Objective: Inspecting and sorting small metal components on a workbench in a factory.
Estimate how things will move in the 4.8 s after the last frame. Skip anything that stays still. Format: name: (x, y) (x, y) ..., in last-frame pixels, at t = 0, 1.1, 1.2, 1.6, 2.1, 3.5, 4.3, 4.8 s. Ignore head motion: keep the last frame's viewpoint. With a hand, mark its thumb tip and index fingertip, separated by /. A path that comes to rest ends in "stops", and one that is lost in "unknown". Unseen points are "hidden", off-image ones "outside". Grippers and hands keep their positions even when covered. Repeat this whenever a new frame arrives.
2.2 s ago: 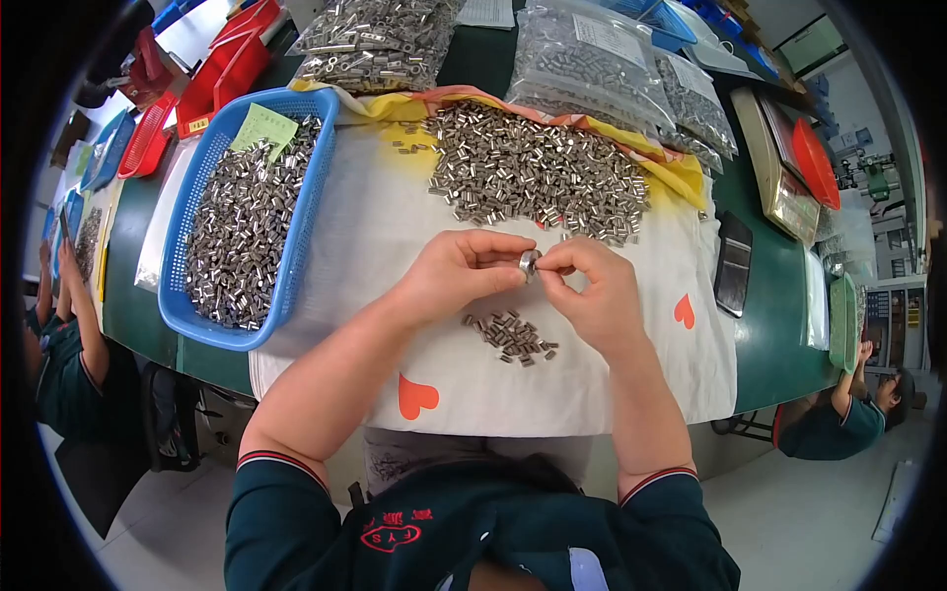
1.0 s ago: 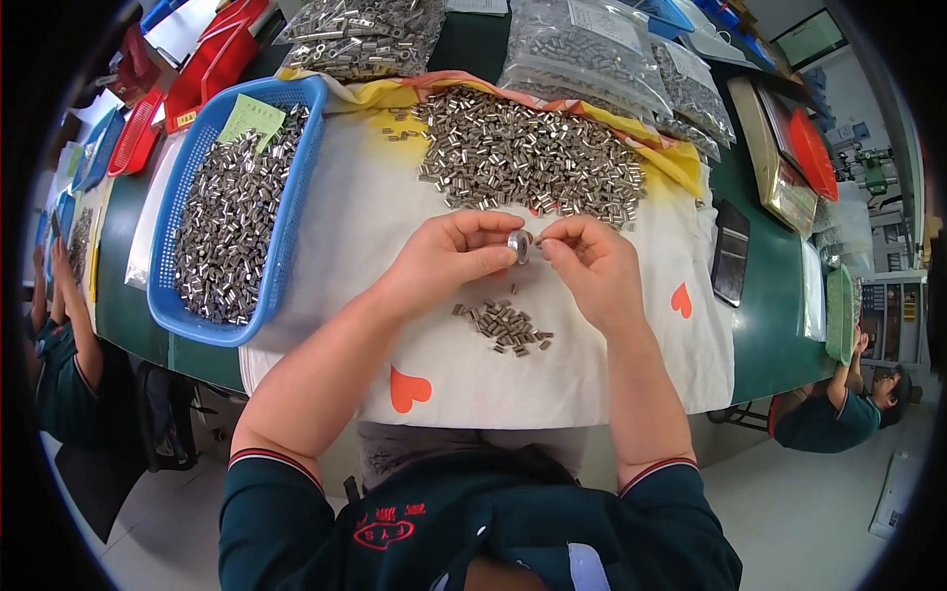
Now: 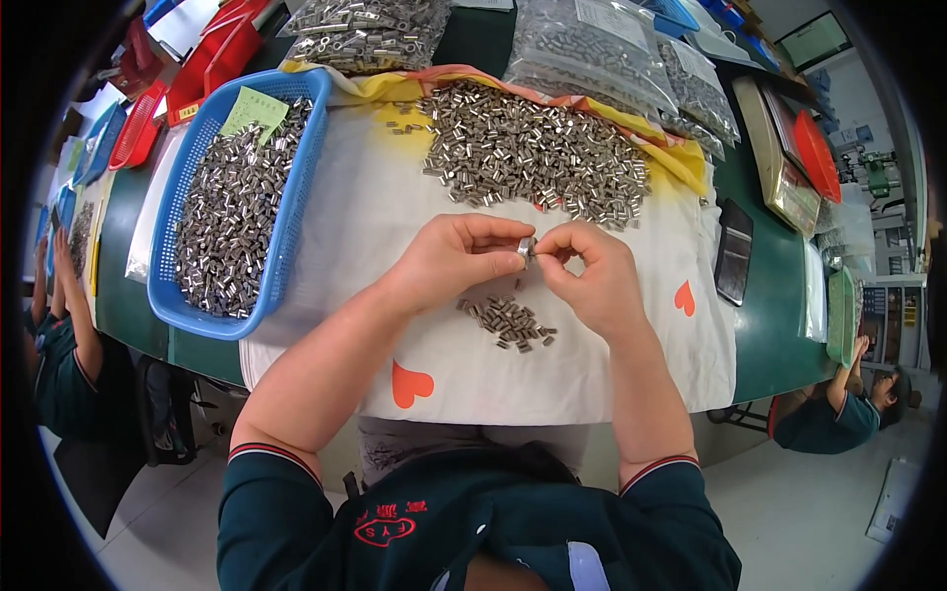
silver ring gauge: (525, 248) (535, 262) (532, 259) (527, 241) (529, 247) (526, 240) (537, 266) (528, 244)
small metal sleeve: hidden (542, 206) (539, 205) (535, 246) (537, 252) hidden hidden hidden
small metal sleeve: hidden hidden hidden hidden hidden hidden (553, 207) (537, 246)
left hand: (514, 259)/(528, 233) (522, 281)/(540, 254) (521, 277)/(538, 251) (512, 256)/(526, 224) (517, 259)/(530, 230) (516, 255)/(527, 227) (528, 282)/(543, 255) (517, 256)/(531, 226)
right hand: (546, 257)/(543, 249) (559, 217)/(557, 207) (557, 214)/(556, 203) (545, 253)/(546, 241) (550, 258)/(551, 245) (548, 255)/(548, 248) (568, 213)/(567, 208) (548, 253)/(544, 242)

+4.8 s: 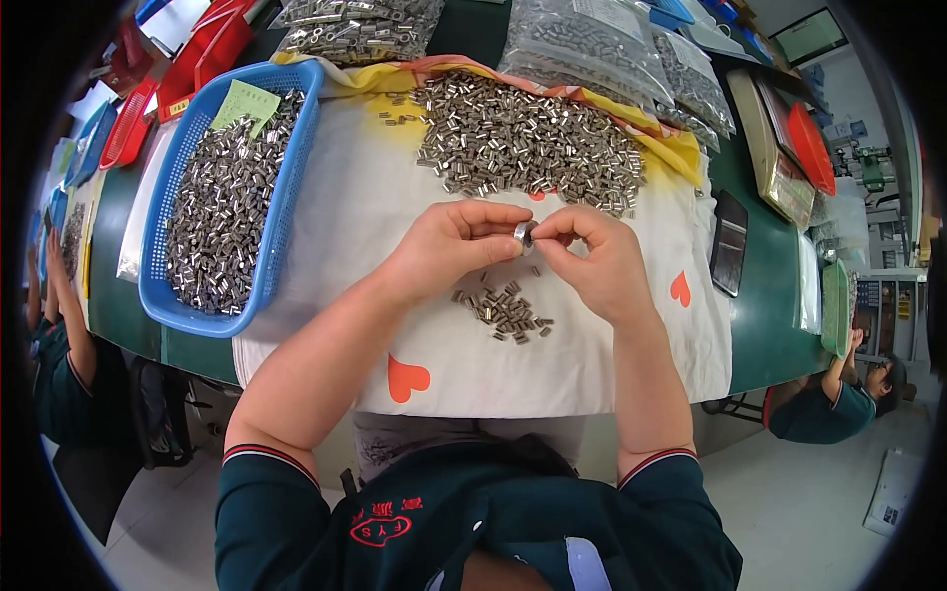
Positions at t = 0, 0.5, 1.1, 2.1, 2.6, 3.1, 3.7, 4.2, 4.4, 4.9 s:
silver ring gauge: (524, 235) (527, 236) (534, 259) (540, 272) (522, 223) (529, 240) (525, 228) (519, 230) (525, 241) (535, 276)
small metal sleeve: hidden hidden hidden (532, 192) (531, 227) (536, 243) hidden hidden hidden hidden
small metal sleeve: hidden hidden hidden hidden hidden (523, 200) (542, 225) (527, 233) (533, 244) hidden
left hand: (513, 246)/(527, 217) (517, 250)/(526, 224) (523, 268)/(535, 242) (525, 289)/(544, 263) (511, 237)/(523, 206) (523, 256)/(534, 228) (514, 241)/(525, 213) (510, 244)/(519, 216) (516, 255)/(527, 227) (522, 290)/(538, 263)
right hand: (545, 244)/(540, 233) (545, 246)/(546, 239) (558, 242)/(556, 234) (548, 199)/(543, 193) (542, 236)/(541, 224) (553, 242)/(551, 233) (549, 230)/(548, 222) (542, 242)/(545, 233) (545, 250)/(549, 238) (559, 194)/(558, 191)

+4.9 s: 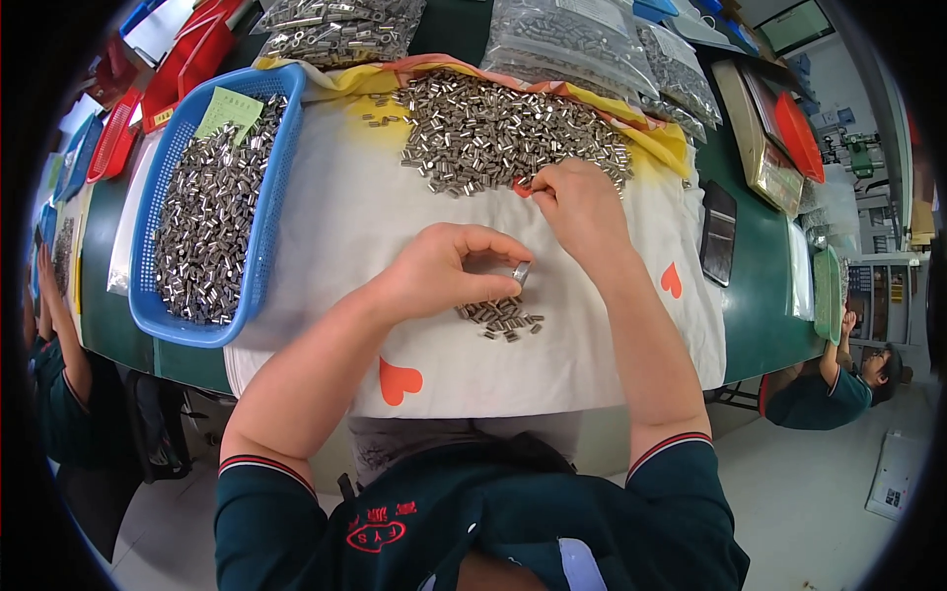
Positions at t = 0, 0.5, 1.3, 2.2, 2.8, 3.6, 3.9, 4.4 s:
silver ring gauge: (521, 273) (505, 235) (522, 274) (506, 230) (520, 272) (508, 227) (507, 232) (519, 271)
small metal sleeve: (527, 186) (513, 238) hidden hidden hidden hidden hidden hidden
small metal sleeve: hidden hidden hidden hidden hidden (529, 222) (514, 236) hidden
left hand: (509, 289)/(524, 261) (493, 246)/(503, 218) (511, 284)/(526, 253) (497, 245)/(505, 216) (506, 276)/(518, 249) (496, 238)/(506, 211) (497, 247)/(506, 215) (510, 284)/(522, 257)
right hand: (543, 191)/(541, 187) (528, 246)/(523, 236) (552, 234)/(557, 229) (525, 243)/(528, 234) (551, 232)/(552, 223) (544, 220)/(544, 214) (524, 244)/(525, 234) (556, 232)/(556, 222)

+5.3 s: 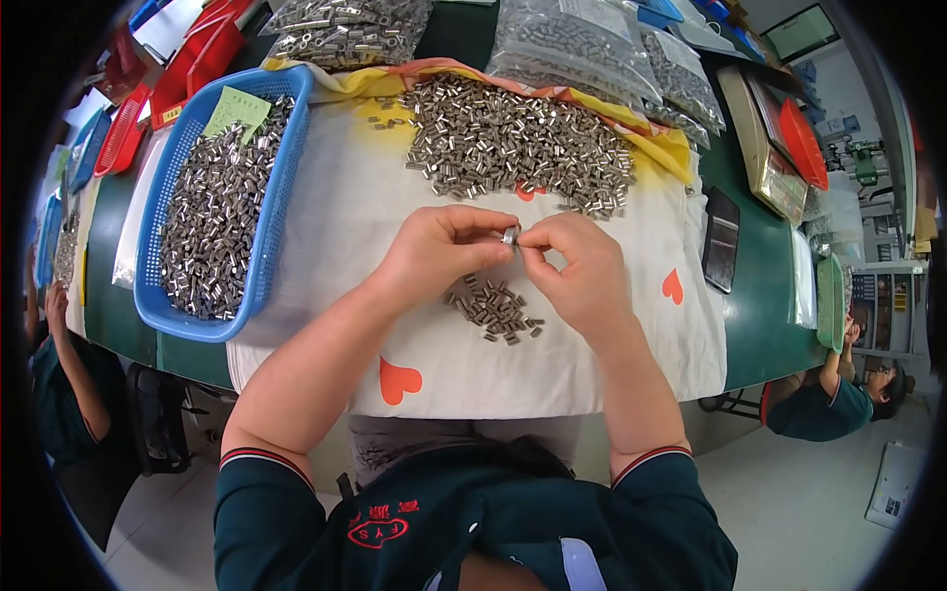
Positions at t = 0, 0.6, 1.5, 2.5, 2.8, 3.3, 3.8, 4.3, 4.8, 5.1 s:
silver ring gauge: (511, 236) (523, 271) (505, 234) (504, 223) (503, 226) (519, 263) (517, 265) (511, 238) (513, 258) (514, 265)
small metal sleeve: (564, 208) (565, 208) (512, 242) hidden hidden hidden hidden hidden hidden hidden
small metal sleeve: hidden hidden hidden hidden hidden hidden (530, 190) (518, 245) hidden hidden
left hand: (501, 250)/(509, 224) (514, 281)/(525, 254) (502, 251)/(506, 224) (495, 235)/(502, 208) (499, 242)/(503, 215) (508, 279)/(521, 249) (507, 275)/(517, 246) (501, 253)/(509, 226) (508, 272)/(518, 247) (509, 280)/(519, 254)
right hand: (532, 248)/(529, 239) (569, 221)/(570, 212) (524, 252)/(528, 238) (530, 232)/(528, 222) (522, 238)/(521, 228) (538, 221)/(540, 211) (542, 204)/(541, 200) (532, 255)/(534, 245) (531, 252)/(538, 240) (517, 194)/(526, 194)

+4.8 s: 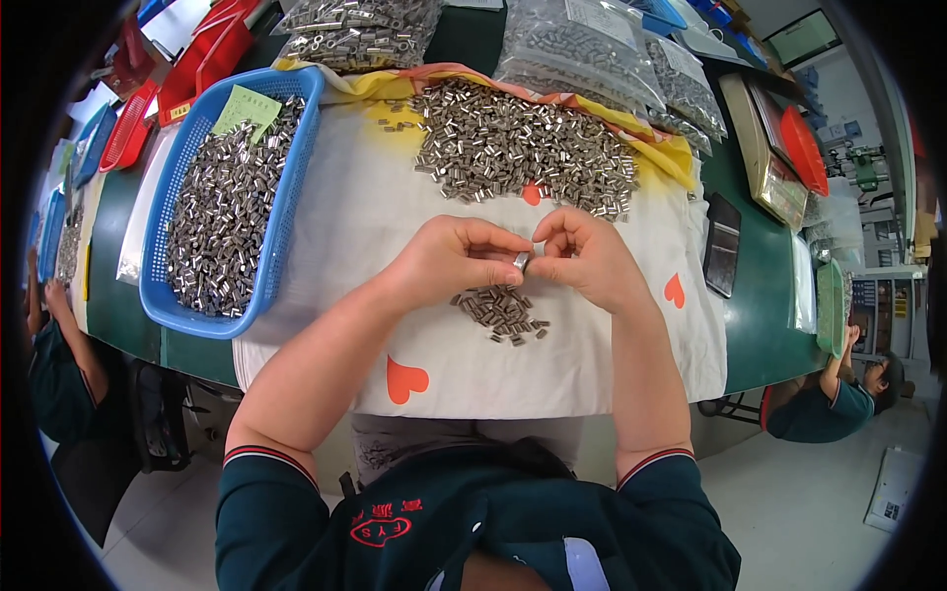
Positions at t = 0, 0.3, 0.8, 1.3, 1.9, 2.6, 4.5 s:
silver ring gauge: (521, 262) (522, 269) (514, 235) (515, 245) (524, 280) (516, 235) (519, 253)
small metal sleeve: hidden (514, 196) (529, 240) (521, 250) hidden hidden hidden
left hand: (516, 275)/(526, 251) (516, 284)/(526, 258) (504, 244)/(513, 216) (509, 259)/(518, 233) (516, 296)/(531, 271) (509, 249)/(514, 224) (511, 262)/(521, 236)
right hand: (539, 256)/(545, 245) (524, 199)/(534, 200) (538, 247)/(542, 243) (534, 259)/(534, 248) (516, 208)/(526, 206) (530, 248)/(531, 240) (539, 258)/(545, 246)

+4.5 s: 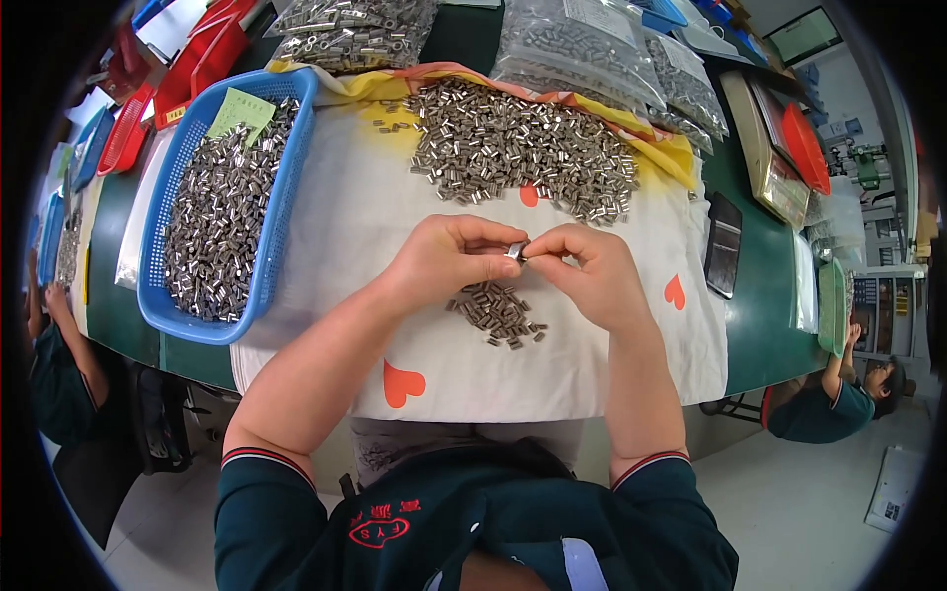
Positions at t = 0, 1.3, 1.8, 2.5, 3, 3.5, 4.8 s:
silver ring gauge: (516, 253) (513, 241) (514, 242) (523, 288) (512, 237) stops
small metal sleeve: hidden hidden hidden (533, 191) (522, 239) (519, 246) hidden
left hand: (508, 262)/(518, 236) (509, 256)/(517, 227) (509, 255)/(514, 229) (513, 304)/(529, 272) (505, 250)/(512, 222) (510, 256)/(514, 230) (510, 257)/(515, 230)
right hand: (537, 258)/(542, 246) (531, 254)/(530, 246) (531, 255)/(535, 248) (540, 202)/(544, 197) (535, 247)/(532, 235) (533, 251)/(534, 244) (532, 253)/(534, 244)

